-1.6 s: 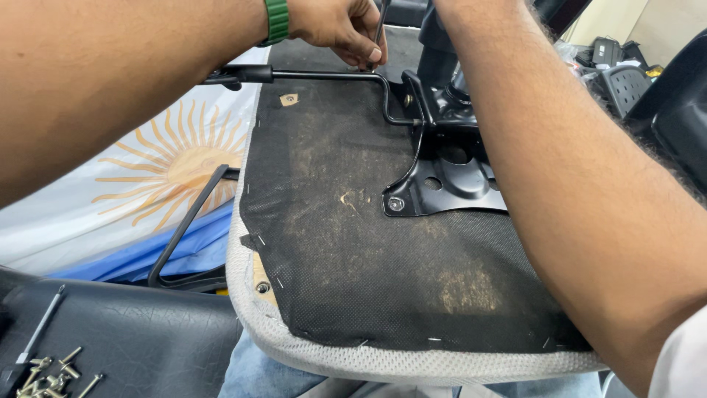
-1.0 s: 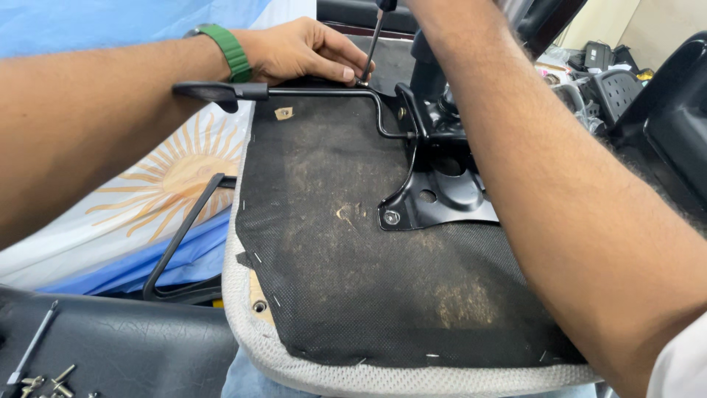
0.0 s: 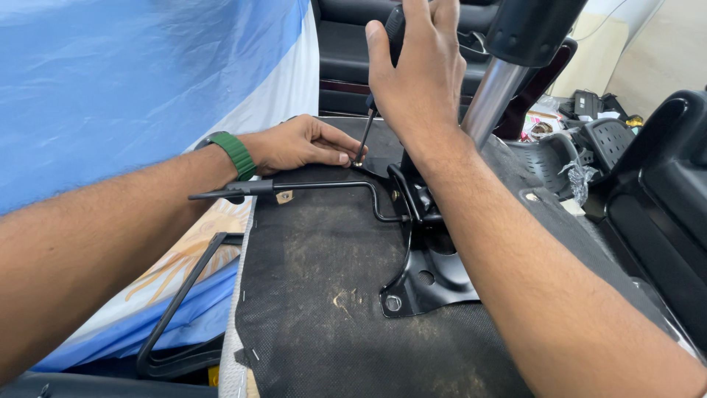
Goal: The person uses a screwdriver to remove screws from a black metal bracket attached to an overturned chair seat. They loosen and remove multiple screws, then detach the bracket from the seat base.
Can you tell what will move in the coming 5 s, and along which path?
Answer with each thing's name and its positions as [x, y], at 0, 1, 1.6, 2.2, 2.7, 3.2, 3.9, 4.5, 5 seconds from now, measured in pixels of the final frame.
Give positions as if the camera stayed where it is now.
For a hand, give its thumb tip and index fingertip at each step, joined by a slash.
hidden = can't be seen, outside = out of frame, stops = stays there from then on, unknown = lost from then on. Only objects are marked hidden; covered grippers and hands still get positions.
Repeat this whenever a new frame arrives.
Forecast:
black-handled screwdriver: [374, 97] [365, 92] [362, 92] [359, 97] hidden hidden [364, 92] stops
right hand: [375, 26]/outside [349, 33]/[369, 33] [351, 32]/[375, 26] [355, 36]/[370, 29] unknown

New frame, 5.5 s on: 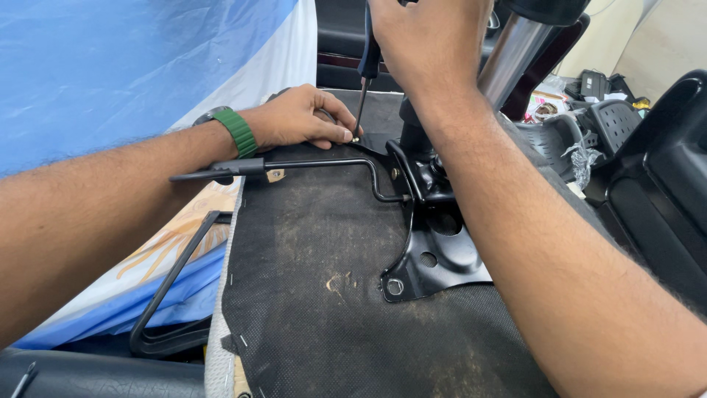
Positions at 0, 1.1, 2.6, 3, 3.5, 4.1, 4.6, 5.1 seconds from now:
left hand: [346, 136]/[354, 130] [346, 135]/[354, 131] [347, 139]/[355, 134] [347, 139]/[356, 135] [347, 143]/[352, 140] stops

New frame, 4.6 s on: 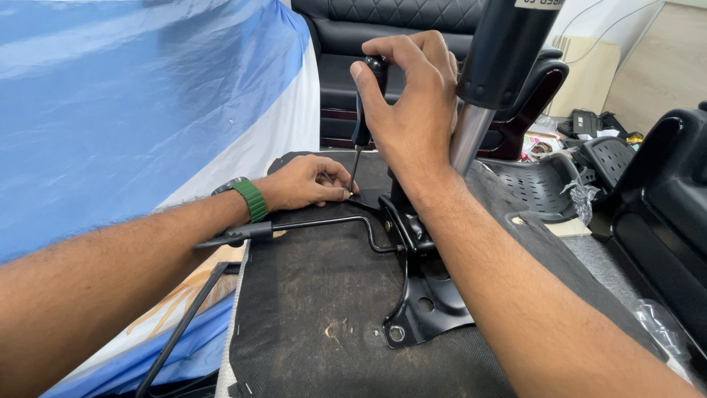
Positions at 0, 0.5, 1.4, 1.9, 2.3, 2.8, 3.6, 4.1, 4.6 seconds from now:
right hand: [360, 70]/[371, 55] [369, 70]/[374, 57] [375, 67]/[371, 40] [368, 73]/[372, 41] [371, 74]/[372, 43] [366, 73]/[370, 53] [373, 70]/[372, 51] [376, 67]/[376, 40] [369, 75]/[371, 41]

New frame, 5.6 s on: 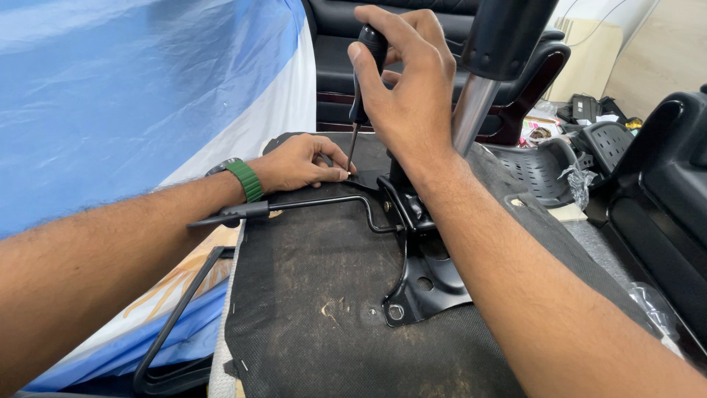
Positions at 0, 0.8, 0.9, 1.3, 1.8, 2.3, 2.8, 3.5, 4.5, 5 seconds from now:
right hand: [362, 51]/[363, 14] [358, 46]/[366, 7] [348, 50]/[362, 9] [355, 44]/[364, 18] [347, 49]/[361, 18] [382, 38]/[367, 9] [385, 48]/[363, 9] [349, 49]/[362, 10] stops

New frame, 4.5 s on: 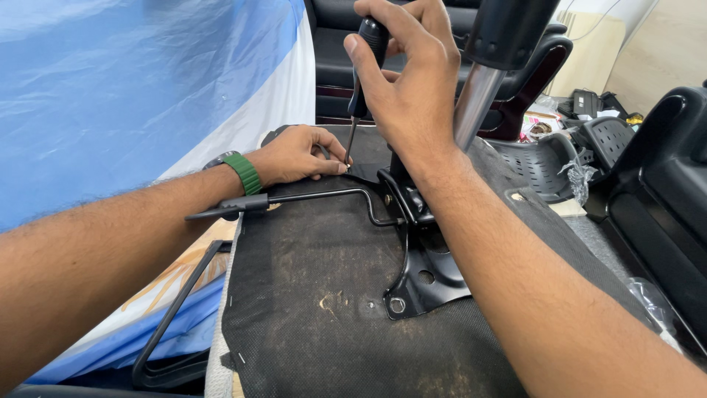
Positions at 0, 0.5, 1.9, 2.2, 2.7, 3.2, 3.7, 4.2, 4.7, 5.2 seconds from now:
right hand: [358, 45]/[363, 11] [357, 40]/[367, 14] [358, 40]/[366, 16] [379, 29]/[371, 7] [365, 38]/[367, 7] [376, 39]/[382, 0] [359, 44]/outside [378, 47]/outside [361, 48]/[378, 5] [362, 48]/outside

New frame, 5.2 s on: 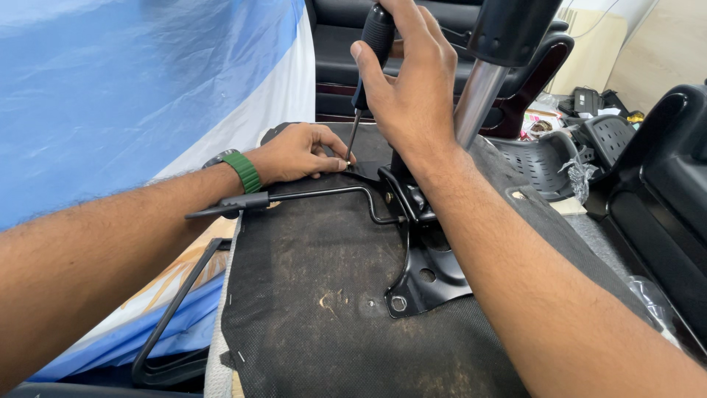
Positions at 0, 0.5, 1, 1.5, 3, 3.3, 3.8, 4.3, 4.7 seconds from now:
right hand: [362, 45]/outside [365, 42]/outside [377, 46]/[397, 1] [392, 44]/[403, 9] [379, 37]/[391, 4] [370, 38]/[403, 8] [364, 39]/outside [371, 38]/outside [353, 21]/[379, 2]

